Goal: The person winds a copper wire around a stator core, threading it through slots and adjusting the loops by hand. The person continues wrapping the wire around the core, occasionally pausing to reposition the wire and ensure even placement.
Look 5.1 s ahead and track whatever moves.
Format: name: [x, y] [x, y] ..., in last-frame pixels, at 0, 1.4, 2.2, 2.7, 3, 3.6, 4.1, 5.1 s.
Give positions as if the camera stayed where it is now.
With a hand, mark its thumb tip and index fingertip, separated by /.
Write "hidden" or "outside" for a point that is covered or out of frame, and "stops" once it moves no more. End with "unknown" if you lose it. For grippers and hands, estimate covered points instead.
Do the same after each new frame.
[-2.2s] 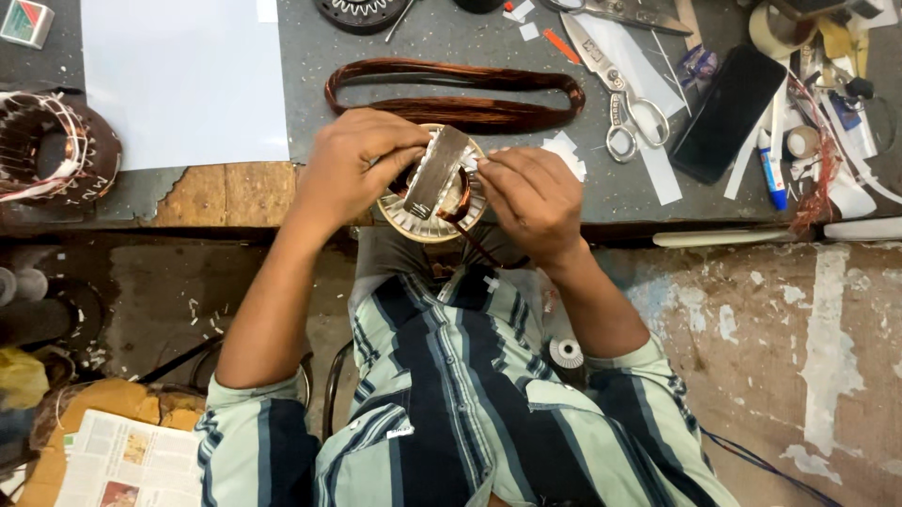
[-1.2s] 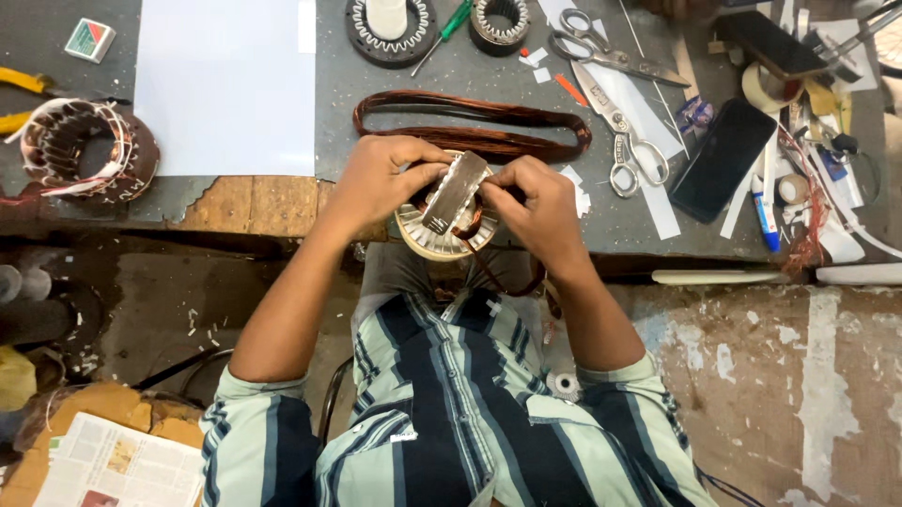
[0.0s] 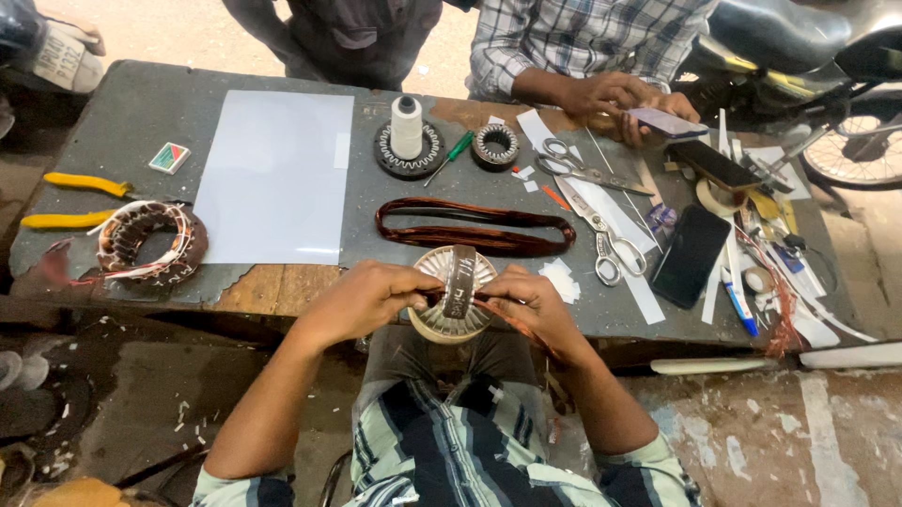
copper wire coil threaded through the stator: [500, 310] [503, 328] [490, 334] [491, 333] [491, 333] [493, 335] [493, 334] [505, 343]
left hand: [423, 304]/[440, 282] [436, 300]/[441, 288] [444, 319]/[437, 294] [441, 318]/[440, 297] [442, 317]/[444, 283] [440, 315]/[433, 295] [441, 324]/[434, 291] [403, 303]/[415, 269]
right hand: [490, 305]/[483, 294] [459, 322]/[481, 292] [463, 320]/[477, 297] [460, 320]/[473, 299] [462, 318]/[477, 295] [460, 321]/[476, 298] [468, 317]/[479, 298] [486, 336]/[497, 288]

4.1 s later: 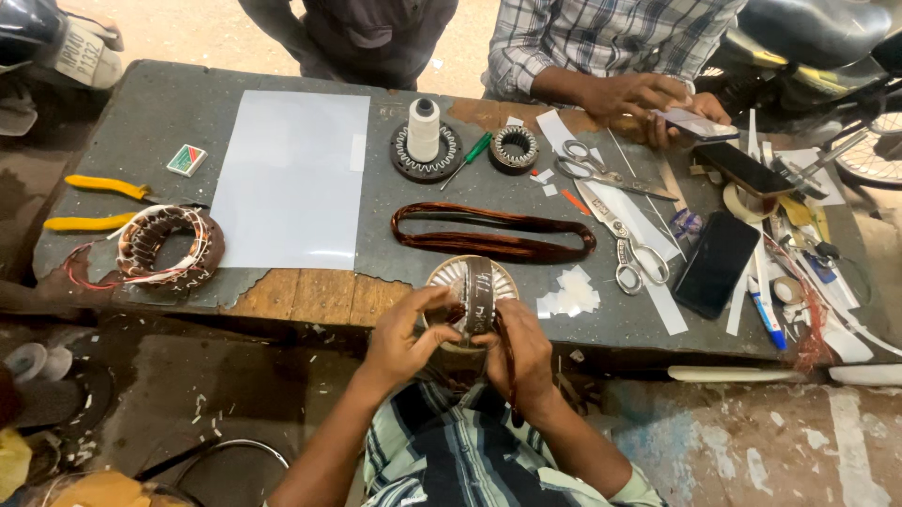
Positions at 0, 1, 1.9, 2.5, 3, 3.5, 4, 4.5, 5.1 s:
copper wire coil threaded through the stator: [505, 344] [518, 353] [532, 309] [519, 363] stops
left hand: [452, 332]/[446, 299] [415, 309]/[427, 276] [445, 320]/[445, 254] [482, 420]/[479, 395] [476, 408]/[486, 396] [487, 410]/[479, 402] [497, 414]/[495, 403] [491, 408]/[487, 401] [487, 400]/[473, 406]
right hand: [479, 326]/[492, 307] [498, 346]/[510, 297] [560, 326]/[552, 308] [496, 423]/[493, 383] [500, 416]/[494, 390] stops

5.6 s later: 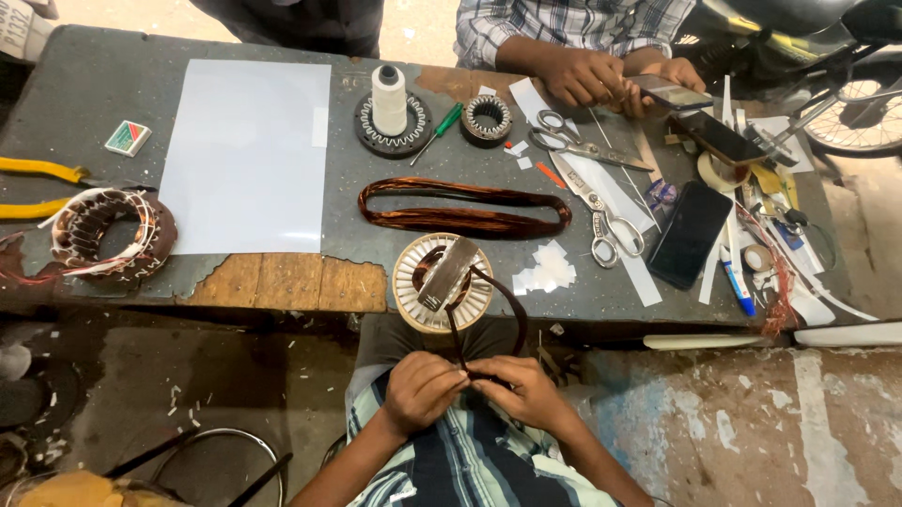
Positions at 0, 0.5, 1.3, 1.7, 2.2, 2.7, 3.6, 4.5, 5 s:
copper wire coil threaded through the stator: [499, 331] [499, 332] [503, 329] [498, 330] [501, 328] [514, 315] [487, 279] [486, 276] [477, 277]
left hand: [467, 381]/[459, 374] [464, 378]/[451, 374] [447, 364]/[441, 363] [472, 376]/[477, 368] [467, 375]/[473, 370] [482, 420]/[494, 400] [527, 340]/[533, 330] [538, 352]/[543, 341] [531, 332]/[535, 326]
right hand: [478, 385]/[472, 367] [478, 386]/[471, 367] [477, 384]/[471, 367] [476, 395]/[473, 370] [525, 348]/[518, 318] [552, 333]/[527, 329] [544, 336]/[528, 341] [550, 348]/[531, 352] [550, 342]/[539, 335]

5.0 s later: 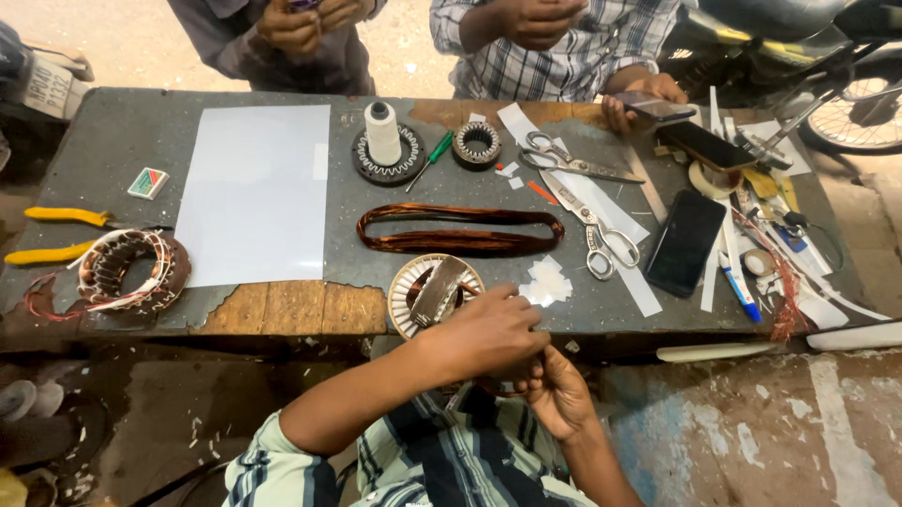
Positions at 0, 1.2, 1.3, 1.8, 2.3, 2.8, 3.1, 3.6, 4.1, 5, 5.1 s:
brown stator core with white slot liners: [438, 292] [438, 292] [438, 292] [438, 292] [438, 292] [438, 292] [438, 292] [438, 292] [438, 292] [417, 301] [416, 305]
copper wire coil threaded through the stator: [472, 297] [479, 311] [480, 311] [477, 314] [488, 338] [490, 339] [477, 319] [464, 323] [457, 330] [461, 323] [462, 322]
left hand: [524, 350]/[528, 344] [543, 367]/[552, 352] [541, 368]/[546, 357] [533, 383]/[537, 371] [482, 380]/[482, 376] [481, 386]/[480, 374] [505, 366]/[507, 339] [436, 356]/[444, 324] [431, 361]/[439, 337] [419, 292]/[411, 238] [417, 306]/[407, 249]
right hand: [550, 360]/[539, 353] [569, 369]/[547, 350] [559, 380]/[531, 355] [497, 389]/[490, 363] [502, 367]/[502, 354] [472, 385]/[458, 353] [474, 380]/[470, 353] [461, 386]/[479, 368] [446, 419]/[432, 366] [488, 360]/[481, 350] [486, 361]/[480, 350]

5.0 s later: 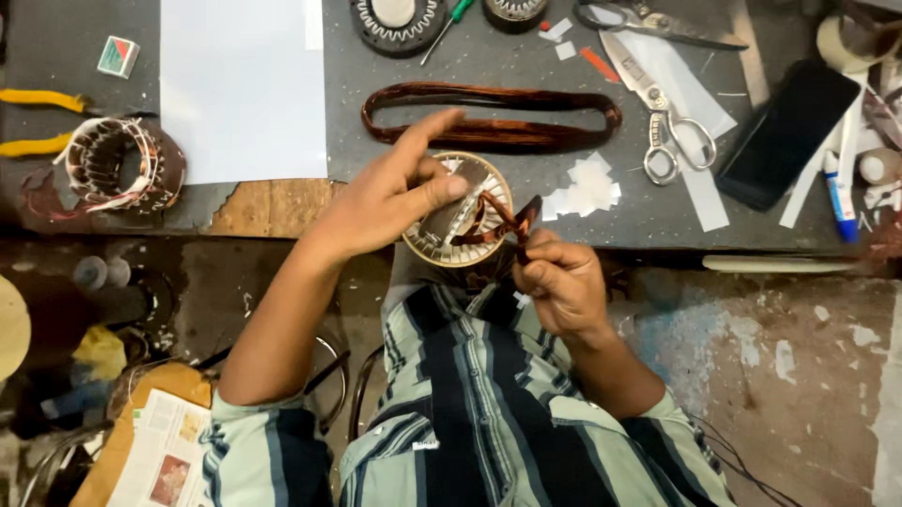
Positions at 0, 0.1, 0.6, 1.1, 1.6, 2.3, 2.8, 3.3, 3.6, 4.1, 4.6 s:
brown stator core with white slot liners: [454, 201] [452, 207] [452, 209] [451, 209] [455, 216] [455, 208] [460, 199] [469, 206] [469, 207] [482, 204] [482, 204]
copper wire coil threaded through the stator: [507, 225] [509, 224] [502, 211] [502, 211] [510, 217] [499, 205] [504, 197] [506, 200] [503, 204] [518, 205] [518, 205]
small white insulation paper piece: hidden hidden hidden hidden hidden hidden hidden hidden hidden [549, 213] [505, 293]
left hand: [456, 191]/[448, 116] [453, 209]/[443, 131] [431, 260]/[423, 197] [431, 228]/[438, 211] [433, 223]/[430, 204] [420, 220]/[420, 207] [411, 223]/[418, 203] [397, 217]/[414, 200] [396, 221]/[403, 204] [363, 247]/[346, 232] [507, 319]/[501, 281]
right hand: [536, 270]/[528, 258] [534, 272]/[528, 258] [492, 243]/[498, 235] [477, 239]/[478, 225] [478, 240]/[486, 234] [469, 236]/[479, 228] [473, 232]/[480, 218] [478, 231]/[485, 218] [473, 237]/[476, 226] [532, 263]/[552, 230] [524, 297]/[526, 289]

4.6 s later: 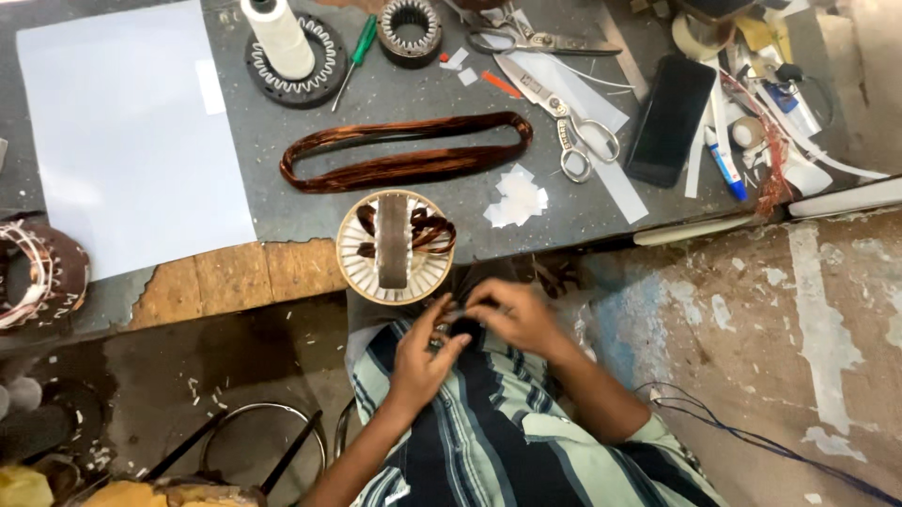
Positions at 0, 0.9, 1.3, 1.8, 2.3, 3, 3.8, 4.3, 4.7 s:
small white insulation paper piece: [455, 314] [443, 317] [442, 316] [445, 322] [438, 321] [444, 319] hidden hidden hidden
left hand: [463, 339]/[449, 302] [437, 323]/[439, 308] [436, 323]/[441, 311] [434, 328]/[438, 315] [427, 328]/[428, 316] [394, 324]/[392, 317] [363, 258]/[359, 231] [363, 264]/[362, 247] [371, 256]/[371, 235]
right hand: [474, 314]/[475, 306] [450, 320]/[448, 310] [450, 320]/[449, 311] [451, 324]/[449, 313] [447, 324]/[439, 314] [462, 310]/[460, 311] [433, 255]/[436, 243] [431, 274]/[439, 251] [433, 275]/[436, 252]

